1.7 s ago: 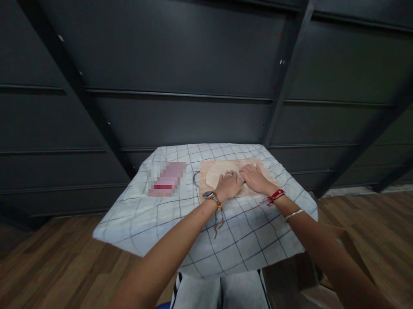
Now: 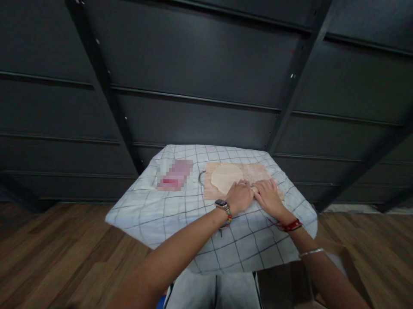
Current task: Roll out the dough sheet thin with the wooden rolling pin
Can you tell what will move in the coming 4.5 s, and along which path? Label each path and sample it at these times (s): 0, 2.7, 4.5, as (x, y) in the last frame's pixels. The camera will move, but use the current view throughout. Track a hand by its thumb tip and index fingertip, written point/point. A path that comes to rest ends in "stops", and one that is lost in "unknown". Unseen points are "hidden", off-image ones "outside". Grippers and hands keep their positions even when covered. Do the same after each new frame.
wooden rolling pin: (252, 188) (238, 189) (233, 185)
right hand: (254, 192)/(251, 187) (242, 183)/(237, 178) (240, 179)/(239, 172)

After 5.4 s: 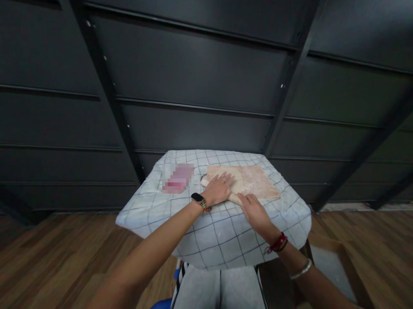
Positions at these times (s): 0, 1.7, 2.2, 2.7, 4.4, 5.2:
wooden rolling pin: (227, 194) (237, 181) (238, 182) (238, 181) (238, 178) (238, 183)
right hand: (245, 206)/(237, 196) (245, 173)/(243, 171) (246, 178)/(242, 179) (245, 174)/(242, 172) (245, 172)/(243, 175) (246, 183)/(247, 179)

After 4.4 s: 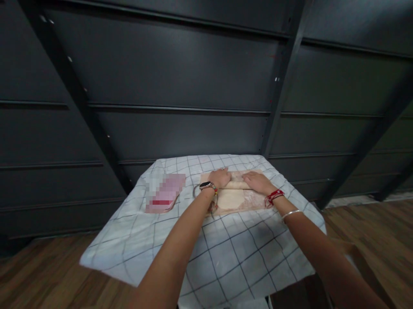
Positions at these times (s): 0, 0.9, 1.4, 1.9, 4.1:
left hand: (232, 177)/(228, 173) (236, 183)/(234, 182) unknown
right hand: (245, 178)/(242, 181) (247, 192)/(247, 185) (241, 171)/(240, 174) (244, 184)/(243, 184) (245, 194)/(244, 189)

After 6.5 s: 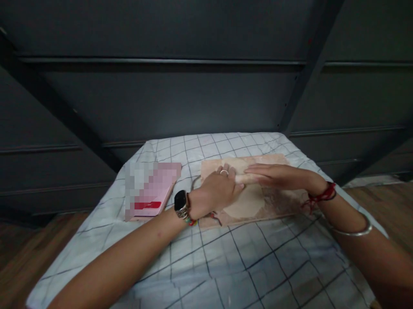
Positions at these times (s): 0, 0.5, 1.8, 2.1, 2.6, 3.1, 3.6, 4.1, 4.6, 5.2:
left hand: (242, 184)/(235, 174) (243, 187)/(234, 179) (233, 181)/(231, 169) (235, 172)/(233, 165) (234, 170)/(233, 165) (238, 184)/(236, 171) (238, 186)/(232, 177) (240, 188)/(232, 177) (243, 197)/(236, 180) (233, 171)/(227, 172)
right hand: (255, 180)/(245, 177) (259, 181)/(247, 175) (254, 181)/(255, 175) (253, 172)/(248, 164) (254, 170)/(246, 164) (256, 180)/(249, 175) (261, 184)/(252, 177) (260, 189)/(254, 180) (263, 189)/(251, 179) (256, 175)/(247, 169)

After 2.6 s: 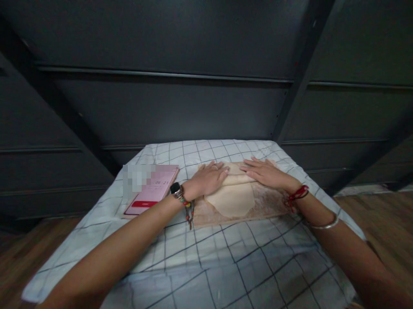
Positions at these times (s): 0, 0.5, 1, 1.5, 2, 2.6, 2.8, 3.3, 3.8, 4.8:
left hand: (228, 175)/(227, 170) (231, 187)/(230, 176) (231, 189)/(226, 182) (232, 191)/(225, 181) (235, 199)/(229, 184) (227, 175)/(221, 177) (225, 175)/(222, 176) (226, 174)/(222, 173) (230, 179)/(228, 174) (233, 189)/(231, 177)
right hand: (246, 175)/(240, 170) (247, 184)/(241, 180) (252, 188)/(244, 181) (251, 192)/(246, 185) (253, 192)/(243, 183) (247, 180)/(240, 174) (248, 182)/(242, 179) (249, 182)/(242, 178) (250, 188)/(242, 180) (252, 184)/(246, 180)

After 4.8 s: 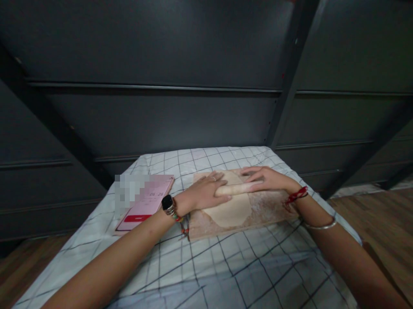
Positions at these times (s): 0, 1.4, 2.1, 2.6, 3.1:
wooden rolling pin: (231, 189) (230, 183) (233, 192) (228, 181) (231, 189)
left hand: (230, 197)/(227, 185) (227, 188)/(221, 179) (230, 204)/(233, 192) (221, 176)/(221, 172) (225, 187)/(227, 179)
right hand: (249, 191)/(242, 187) (245, 183)/(242, 179) (247, 199)/(242, 192) (241, 179)/(233, 177) (245, 189)/(236, 188)

